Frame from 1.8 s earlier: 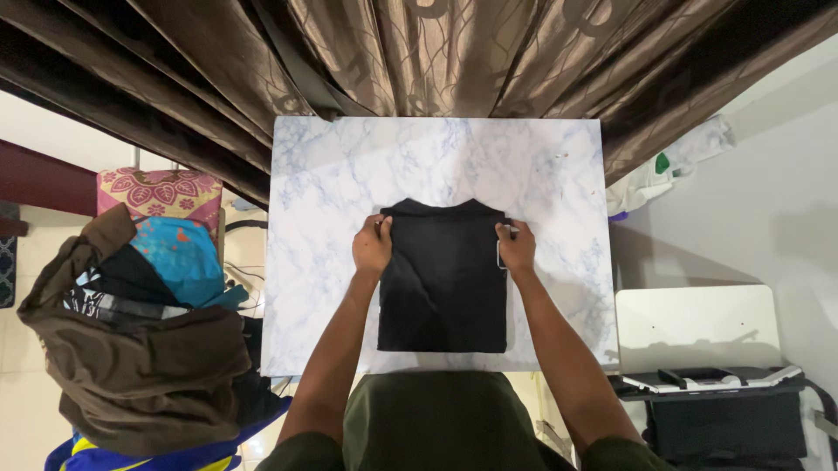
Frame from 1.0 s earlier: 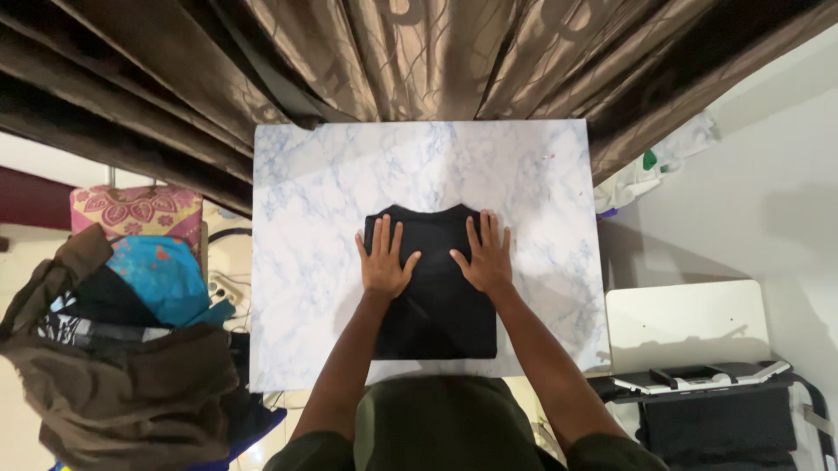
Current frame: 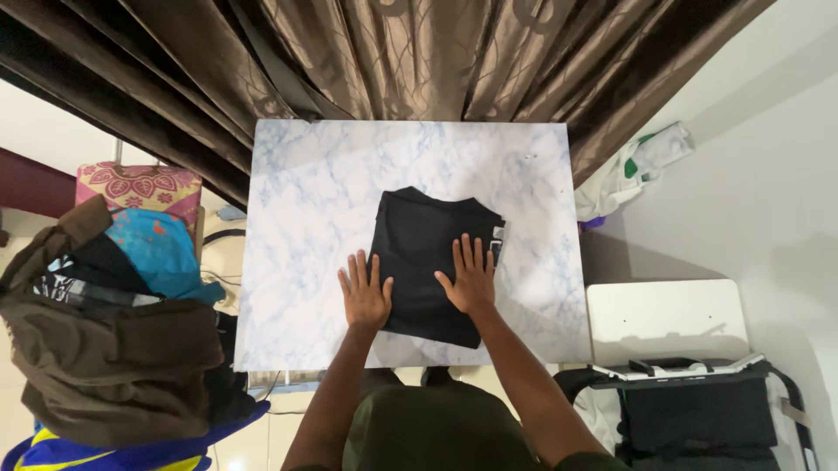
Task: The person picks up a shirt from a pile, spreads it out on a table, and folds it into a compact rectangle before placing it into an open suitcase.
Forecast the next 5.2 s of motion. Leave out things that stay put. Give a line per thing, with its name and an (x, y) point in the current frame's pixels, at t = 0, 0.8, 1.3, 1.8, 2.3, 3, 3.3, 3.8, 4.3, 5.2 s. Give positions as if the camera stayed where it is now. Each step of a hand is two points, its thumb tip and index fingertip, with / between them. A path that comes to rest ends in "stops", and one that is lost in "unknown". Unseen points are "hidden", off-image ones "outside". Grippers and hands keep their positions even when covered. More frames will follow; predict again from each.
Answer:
black t-shirt: (432, 267) (424, 274) (419, 289) (424, 283) (427, 280) (432, 251) (430, 244) (444, 237) (448, 241) (434, 244)
left hand: (391, 278)/(373, 254) (418, 305)/(399, 270) (399, 311)/(388, 282) (401, 300)/(394, 261) (420, 292)/(398, 264) (427, 249)/(408, 220) (442, 277)/(416, 251) (429, 260)/(405, 233) (435, 263)/(403, 230) (427, 271)/(396, 247)
right hand: (436, 273)/(457, 240) (426, 320)/(442, 289) (412, 317)/(428, 292) (423, 322)/(449, 299) (433, 297)/(447, 273) (443, 294)/(447, 285) (453, 267)/(459, 239) (456, 277)/(473, 258) (481, 257)/(491, 233) (453, 278)/(472, 248)

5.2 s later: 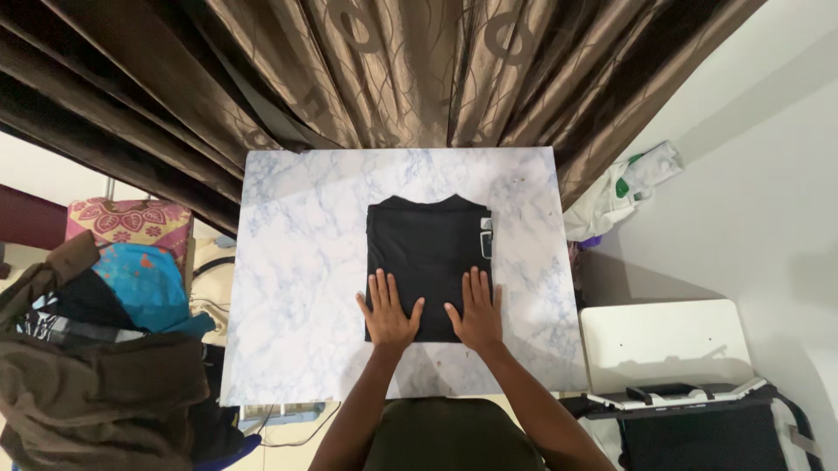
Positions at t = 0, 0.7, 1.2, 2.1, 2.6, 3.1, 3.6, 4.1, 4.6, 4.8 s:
black t-shirt: (428, 271) (430, 271) (430, 274) (432, 268) (434, 269) (450, 258) (435, 289) (424, 297) (426, 302) (430, 301)
left hand: (421, 298)/(389, 274) (425, 253)/(408, 226) (385, 226)/(375, 226) (381, 224)/(357, 214) (415, 243)/(392, 214) (431, 291)/(411, 262) (395, 296)/(390, 266) (405, 328)/(389, 296) (375, 224)/(360, 219) (381, 224)/(371, 229)
right hand: (448, 305)/(467, 274) (456, 249)/(469, 220) (484, 226)/(491, 225) (473, 220)/(489, 204) (453, 244)/(469, 210) (482, 244)/(513, 222) (458, 331)/(482, 342) (432, 324)/(452, 293) (488, 253)/(499, 253) (490, 251)/(496, 253)

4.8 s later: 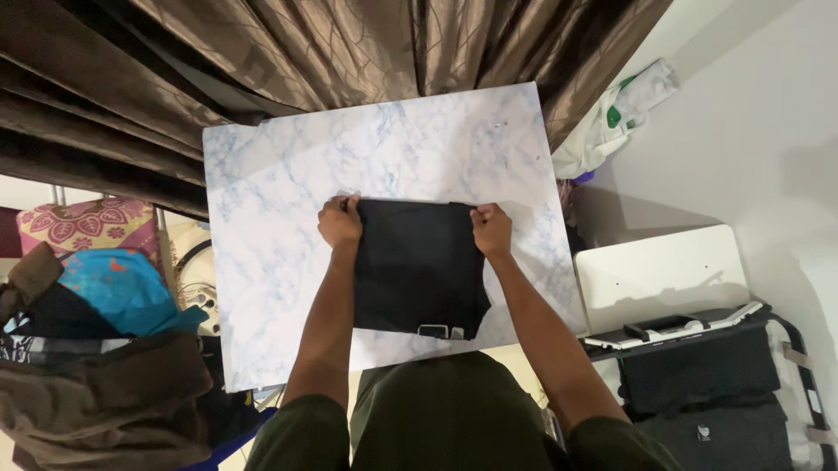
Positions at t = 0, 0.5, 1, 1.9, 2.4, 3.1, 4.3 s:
black t-shirt: (419, 268) (410, 273) (408, 271) (418, 281) (398, 287) (407, 282) (411, 283)
left hand: (357, 196)/(348, 203) (394, 233)/(386, 217) (399, 240)/(363, 214) (368, 290)/(335, 254) (390, 300)/(365, 268) (360, 239)/(349, 224) (349, 218)/(341, 215)
right hand: (473, 208)/(480, 209) (426, 241)/(437, 213) (461, 237)/(482, 207) (460, 302)/(467, 280) (434, 319)/(445, 290) (461, 251)/(470, 245) (459, 208)/(463, 203)

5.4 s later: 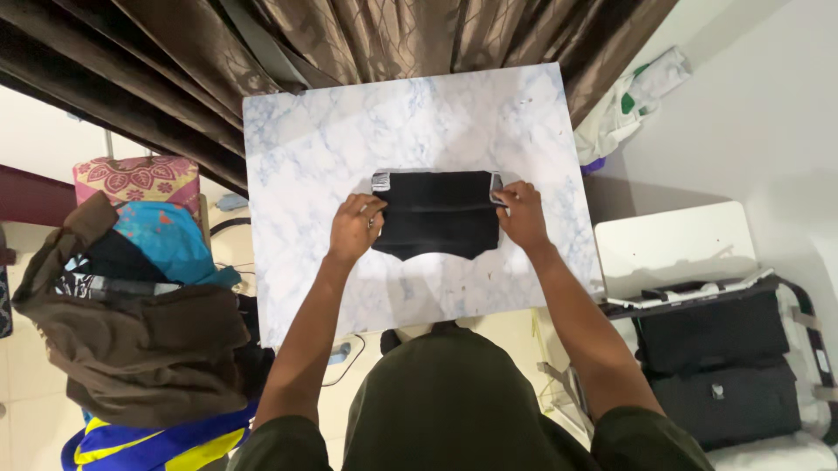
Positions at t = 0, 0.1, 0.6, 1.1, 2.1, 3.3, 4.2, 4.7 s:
black t-shirt: (436, 215) (435, 218) (437, 217) (435, 216) (450, 238) (453, 242) stops
left hand: (378, 215)/(384, 204) (378, 227)/(385, 218) (379, 242)/(385, 233) (392, 234)/(388, 227) (421, 229)/(411, 224) (444, 234)/(420, 197) stops
right hand: (500, 211)/(493, 195) (500, 225)/(491, 209) (498, 244)/(487, 223) (483, 239)/(479, 214) (471, 259)/(486, 239) (476, 241)/(504, 213) (475, 246)/(506, 218) (475, 249)/(506, 221)

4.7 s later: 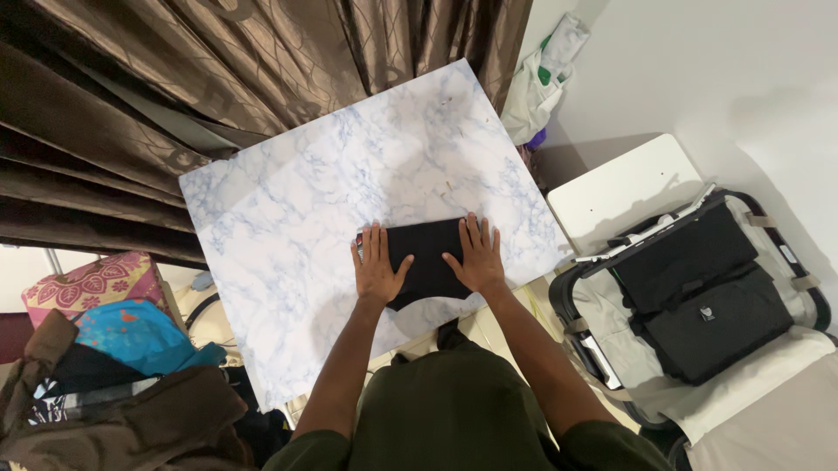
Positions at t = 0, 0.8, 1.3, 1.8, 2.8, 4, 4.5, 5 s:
black t-shirt: (424, 260) (430, 276) (433, 280) (433, 279) (435, 279) (480, 258) stops
left hand: (411, 257)/(379, 228) (412, 272)/(381, 244) (415, 276)/(385, 248) (417, 276)/(386, 249) (419, 275)/(390, 246) (468, 248)/(452, 212) (469, 246)/(455, 211) (460, 235)/(454, 207)
right hand: (444, 255)/(465, 220) (450, 270)/(474, 233) (453, 274)/(477, 238) (454, 275)/(478, 239) (456, 274)/(480, 239) (501, 260)/(536, 238) (503, 260)/(538, 237) (511, 255)/(534, 231)

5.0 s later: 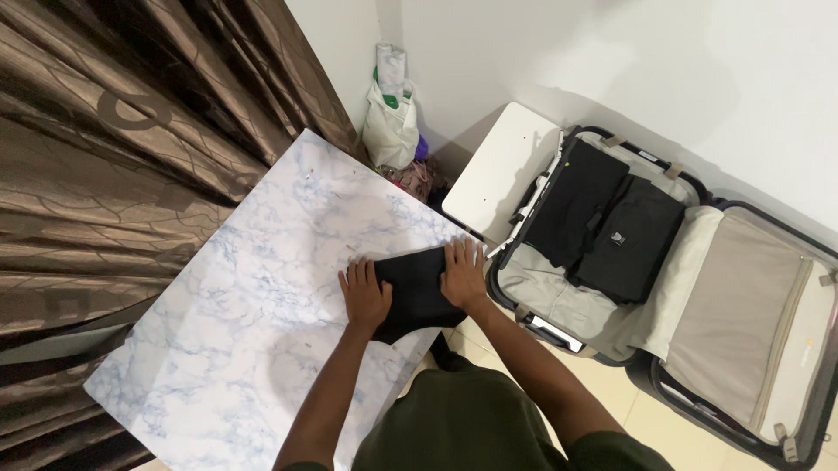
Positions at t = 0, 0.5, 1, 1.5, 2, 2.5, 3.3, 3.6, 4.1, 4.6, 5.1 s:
black t-shirt: (414, 290) (411, 294) (346, 201) (364, 257) (368, 259) (369, 257) (379, 287) (378, 292) (379, 297) (379, 303) (377, 309)
left hand: (387, 282)/(369, 260) (376, 283)/(373, 271) (330, 247)/(322, 230) (374, 310)/(354, 295) (355, 267)/(335, 256) (364, 271)/(334, 260) (373, 300)/(342, 288) (373, 306)/(342, 294) (374, 311)/(343, 299) (374, 317)/(342, 306) (368, 328)/(334, 320)
right hand: (442, 273)/(450, 242) (447, 265)/(436, 245) (404, 200)/(393, 189) (409, 263)/(409, 251) (379, 244)/(375, 211) (378, 255)/(375, 222) (389, 282)/(385, 247) (388, 288)/(385, 253) (389, 293)/(385, 257) (388, 298)/(383, 263) (394, 299)/(390, 265)

